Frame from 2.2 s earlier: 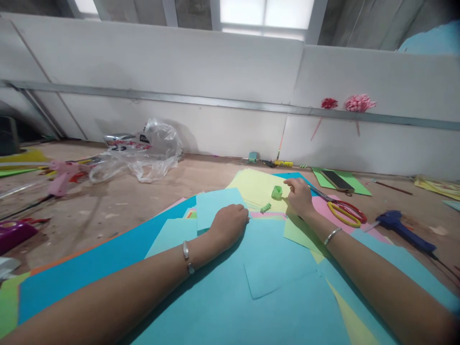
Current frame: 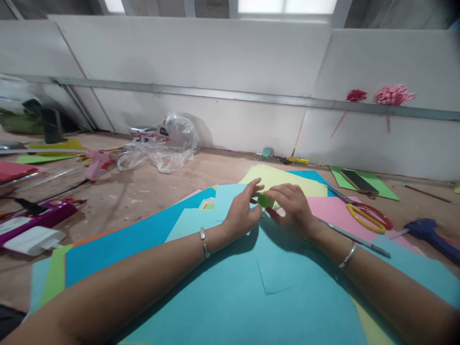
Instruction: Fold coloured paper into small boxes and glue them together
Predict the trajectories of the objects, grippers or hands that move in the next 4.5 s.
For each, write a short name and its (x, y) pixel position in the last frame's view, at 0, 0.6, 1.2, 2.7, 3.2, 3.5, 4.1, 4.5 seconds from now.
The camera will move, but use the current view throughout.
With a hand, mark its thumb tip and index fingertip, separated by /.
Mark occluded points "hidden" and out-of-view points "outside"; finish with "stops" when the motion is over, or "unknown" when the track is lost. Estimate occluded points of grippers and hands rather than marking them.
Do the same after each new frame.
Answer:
small green paper box: (265, 200) (296, 188) stops
light blue paper square: (231, 201) (231, 201) (237, 199) (257, 173) (264, 223) (260, 219) (254, 213) (261, 211)
left hand: (257, 206)/(261, 180) (259, 213)/(256, 200) (244, 204)/(253, 189) (240, 167)/(242, 159) (250, 207)/(253, 204) (251, 209)/(252, 208) (250, 201)/(251, 199) (259, 210)/(265, 209)
right hand: (269, 204)/(264, 195) (298, 190)/(299, 182) (270, 217)/(270, 220) (305, 185)/(297, 166) (286, 221)/(276, 219) (275, 248)/(265, 249) (283, 221)/(273, 226) (283, 216)/(287, 226)

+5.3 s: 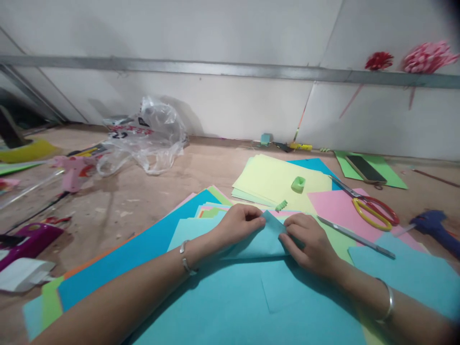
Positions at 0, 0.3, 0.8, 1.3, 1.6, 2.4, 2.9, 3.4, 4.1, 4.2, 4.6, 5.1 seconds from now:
light blue paper square: (262, 242) (268, 252) (273, 266) (276, 274) (273, 272) (266, 256) (271, 255) (283, 254) (280, 257) (280, 257) stops
left hand: (267, 222)/(259, 230) (269, 229)/(260, 237) (275, 241)/(263, 250) (277, 244)/(272, 251) (271, 240)/(268, 247) (261, 232)/(264, 225) (267, 243)/(259, 243) (267, 245)/(259, 243) (266, 240)/(259, 243) (265, 239)/(258, 244) (265, 243)/(258, 243) (262, 256)/(255, 245)
right hand: (283, 233)/(287, 240) (285, 231)/(282, 230) (283, 235)/(279, 239) (281, 238)/(280, 247) (280, 239)/(279, 246) (271, 272)/(278, 272) (277, 260)/(283, 265) (318, 266)/(320, 277) (316, 269)/(320, 280) (316, 270)/(320, 280) (319, 273)/(321, 282) (321, 272)/(323, 280)

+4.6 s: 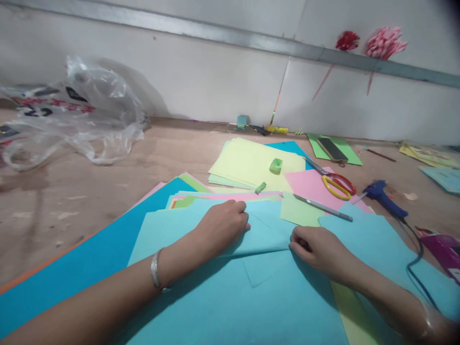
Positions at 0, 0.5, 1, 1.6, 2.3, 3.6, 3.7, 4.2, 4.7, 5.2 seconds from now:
light blue paper square: (260, 235) (257, 236) (251, 235) (247, 239) (254, 236) stops
left hand: (246, 225)/(239, 226) (243, 237)/(235, 228) (240, 237)/(235, 229) (237, 236)/(238, 229) (242, 246)/(236, 228) (243, 246)/(234, 229) (242, 246)/(233, 230) (245, 245)/(235, 229) (243, 247)/(234, 230) (241, 244)/(235, 229)
right hand: (295, 243)/(297, 250) (297, 242)/(298, 249) (252, 269)/(251, 240) (242, 243)/(248, 229) (255, 280)/(249, 256) (265, 291)/(260, 256) (256, 290)/(252, 255) (247, 287)/(241, 262) (232, 289)/(225, 262) (217, 291)/(212, 262)

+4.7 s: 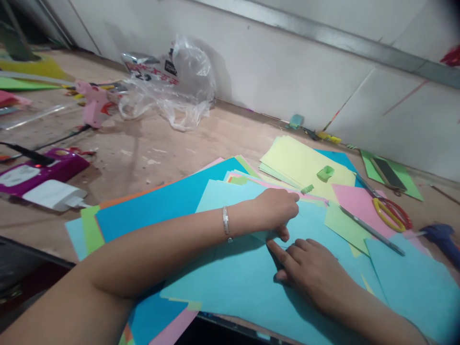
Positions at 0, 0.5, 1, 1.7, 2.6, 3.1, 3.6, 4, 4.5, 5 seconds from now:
light blue paper square: (298, 227) (299, 228) (296, 229) (297, 232) (297, 232) (296, 231) (301, 233) (296, 235) (297, 236) (296, 231)
left hand: (286, 237)/(280, 220) (284, 233)/(280, 219) (285, 239)/(279, 219) (283, 235)/(280, 219) (284, 237)/(282, 219) (284, 232)/(291, 214) (289, 224)/(286, 211) (295, 228)/(293, 230) (296, 263)/(295, 230) (285, 204)/(296, 201)
right hand: (274, 269)/(270, 244) (257, 266)/(257, 239) (238, 292)/(239, 252) (338, 272)/(339, 256) (336, 268)/(338, 255) (313, 235)/(314, 229) (320, 222)/(315, 221) (367, 227)/(363, 228) (368, 228)/(361, 232) (331, 219)/(324, 217)

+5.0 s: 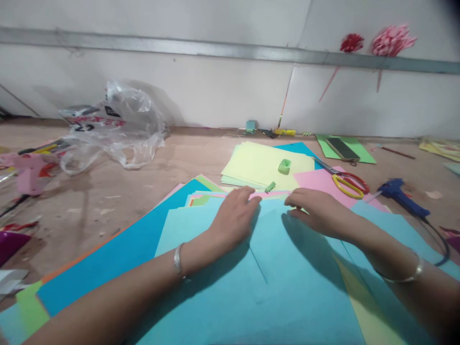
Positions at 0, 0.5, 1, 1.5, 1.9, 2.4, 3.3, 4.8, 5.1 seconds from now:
light blue paper square: (264, 232) (260, 219) (280, 198) (263, 192) (263, 189) (267, 189) (261, 178) (265, 188) (264, 188)
left hand: (248, 210)/(259, 202) (238, 176)/(242, 176) (252, 199)/(257, 170) (248, 184)/(238, 189) (244, 182)/(238, 186) (243, 185)/(245, 182) (241, 178)/(239, 184) (240, 181)/(242, 181) (238, 179)/(241, 179)
right hand: (293, 210)/(288, 209) (275, 200)/(277, 203) (282, 183)/(284, 189) (289, 172)/(286, 179) (276, 187)/(275, 187) (283, 185)/(281, 182) (290, 189)/(280, 183) (290, 175)/(285, 175) (288, 177)/(285, 178)

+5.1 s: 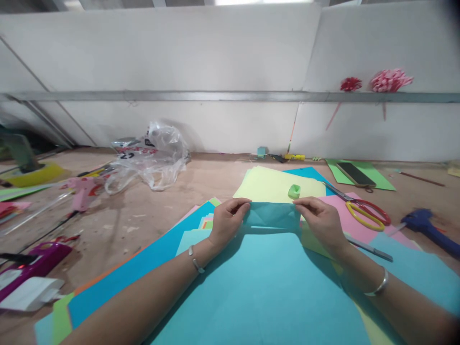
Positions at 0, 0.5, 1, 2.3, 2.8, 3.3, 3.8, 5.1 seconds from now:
light blue paper square: (273, 215) (273, 216) (273, 215) (275, 224) (268, 244) (267, 246) (274, 250) (280, 250)
left hand: (248, 204)/(251, 204) (249, 207)/(251, 203) (250, 206)/(251, 206) (245, 211)/(250, 213) (239, 233)/(245, 237) (241, 235)/(249, 234) (252, 237)/(265, 242) (278, 267)/(276, 239)
right hand: (297, 205)/(293, 205) (296, 206)/(293, 198) (298, 203)/(296, 195) (298, 211)/(294, 209) (298, 234)/(290, 237) (291, 232)/(287, 236) (293, 234)/(286, 239) (283, 245)/(287, 239)

